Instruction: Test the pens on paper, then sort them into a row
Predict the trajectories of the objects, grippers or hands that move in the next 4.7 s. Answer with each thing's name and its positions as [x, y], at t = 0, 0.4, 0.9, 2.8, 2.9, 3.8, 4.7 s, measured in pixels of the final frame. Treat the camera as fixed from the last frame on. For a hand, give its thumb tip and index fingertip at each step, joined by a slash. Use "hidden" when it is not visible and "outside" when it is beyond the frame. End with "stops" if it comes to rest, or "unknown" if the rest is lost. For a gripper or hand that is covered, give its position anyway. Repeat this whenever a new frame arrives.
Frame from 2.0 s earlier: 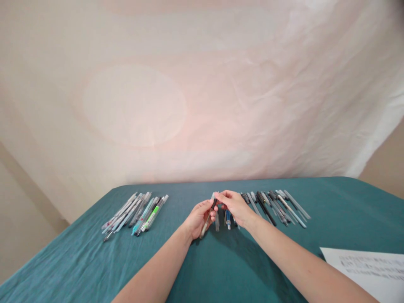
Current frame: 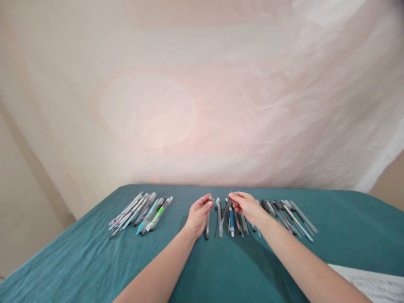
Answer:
thin ink refill: [224, 214] [214, 220] [214, 223] hidden hidden hidden hidden
translucent gray pen: [162, 212] [162, 212] [162, 212] [162, 212] [162, 212] [174, 204] [206, 196]
left hand: [213, 204]/[209, 196] [212, 204]/[207, 199] [210, 215]/[206, 195] [211, 215]/[212, 200] unknown
right hand: [229, 195]/[230, 198] [212, 197]/[216, 201] [216, 198]/[214, 201] [215, 202]/[212, 205] [210, 213]/[211, 219] [190, 258]/[200, 256] [221, 193]/[215, 192]

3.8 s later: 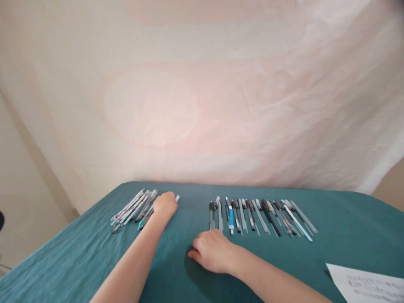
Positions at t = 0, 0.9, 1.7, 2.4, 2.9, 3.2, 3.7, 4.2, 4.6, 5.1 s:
translucent gray pen: [175, 201] [207, 194] [203, 210] [202, 209] [202, 214] [203, 216] [205, 220] [204, 221] [198, 216] [195, 207]
left hand: [173, 202]/[173, 203] [214, 192]/[215, 191] [217, 192]/[214, 205] [217, 193]/[212, 206] [218, 194]/[213, 208] [219, 196]/[215, 205] [220, 196]/[219, 205] [226, 205]/[220, 206] [217, 199]/[216, 201] [206, 201]/[206, 198]
right hand: [189, 254]/[199, 252] [221, 192]/[215, 191] [218, 189]/[213, 193] [217, 191]/[213, 195] [216, 192]/[212, 195] [216, 193]/[212, 197] [217, 192]/[214, 196] [222, 189]/[219, 190] [216, 195]/[215, 198] [222, 193]/[220, 193]

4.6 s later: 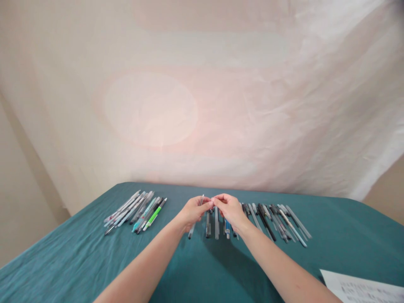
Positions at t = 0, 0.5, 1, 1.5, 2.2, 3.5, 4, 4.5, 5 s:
translucent gray pen: [196, 218] [192, 210] [194, 212] [197, 215] [198, 198] [202, 195] stops
left hand: [214, 202]/[213, 204] [203, 204]/[203, 201] [207, 203]/[206, 200] [201, 194]/[209, 196] [190, 184]/[192, 180] [192, 187]/[193, 184] [192, 187]/[193, 185] [194, 189]/[193, 187] [194, 190]/[193, 189]
right hand: [214, 198]/[213, 201] [220, 196]/[217, 196] [220, 197]/[218, 196] [213, 202]/[212, 207] [207, 209]/[204, 218] [215, 202]/[215, 212] [215, 206]/[216, 211] [215, 205]/[218, 213] [216, 202]/[217, 213]

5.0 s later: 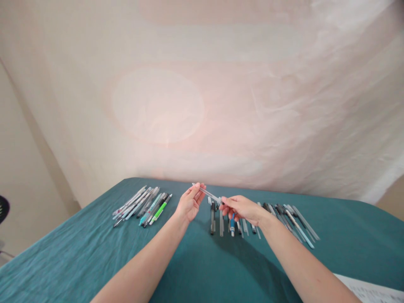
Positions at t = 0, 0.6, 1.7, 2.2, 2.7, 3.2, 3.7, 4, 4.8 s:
translucent gray pen: [207, 193] [207, 192] [206, 193] [205, 194] [195, 200] [206, 219] stops
thin dark ink refill: hidden hidden hidden hidden hidden [225, 194] [220, 195] [211, 198] [205, 213]
left hand: [199, 186]/[199, 185] [198, 186]/[198, 186] [198, 186]/[197, 186] [197, 186]/[196, 186] [191, 189]/[191, 190] [209, 204]/[207, 201] [211, 202]/[208, 201] [209, 193]/[211, 198] [208, 206]/[208, 207]
right hand: [222, 199]/[222, 210] [221, 201]/[223, 209] [219, 205]/[222, 207] [222, 208]/[221, 210] [247, 215]/[248, 221] [241, 204]/[240, 210] [231, 206]/[231, 212] [223, 208]/[223, 215] [218, 209]/[221, 208]

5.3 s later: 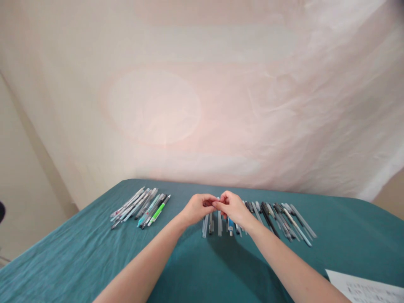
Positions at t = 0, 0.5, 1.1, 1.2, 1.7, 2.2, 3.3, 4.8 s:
green pen: [158, 211] [158, 211] [158, 211] [158, 211] [158, 211] [158, 211] [166, 206] [228, 231]
left hand: [217, 208]/[221, 205] [204, 203]/[204, 202] [203, 204]/[203, 205] [204, 204]/[204, 205] [205, 203]/[204, 206] [201, 202]/[201, 204] [173, 201]/[174, 198] [212, 210]/[215, 206]
right hand: [214, 203]/[221, 203] [214, 199]/[219, 204] [215, 198]/[218, 204] [215, 198]/[218, 204] [215, 199]/[218, 205] [197, 240]/[202, 242] [222, 275]/[224, 277] [235, 235]/[224, 242]

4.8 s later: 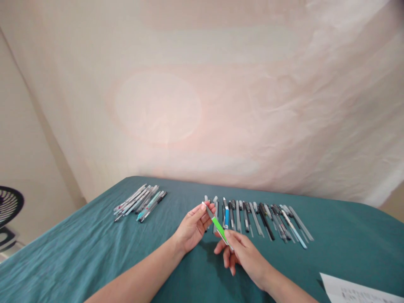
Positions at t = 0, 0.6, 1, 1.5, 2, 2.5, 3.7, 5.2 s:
green pen: [219, 228] [219, 231] [222, 235] [221, 230] [224, 236] [223, 235] [220, 232] [223, 236]
left hand: [206, 208]/[210, 204] [209, 210]/[209, 211] [210, 210]/[207, 214] [211, 211]/[213, 211] [220, 222]/[221, 217] [220, 221]/[218, 220] [218, 218]/[212, 221] [195, 197]/[196, 198]
right hand: [226, 232]/[216, 239] [222, 239]/[219, 243] [225, 233]/[220, 244] [224, 235]/[223, 242] [228, 230]/[219, 241] [228, 231]/[221, 245] [225, 234]/[221, 244] [221, 240]/[223, 241]

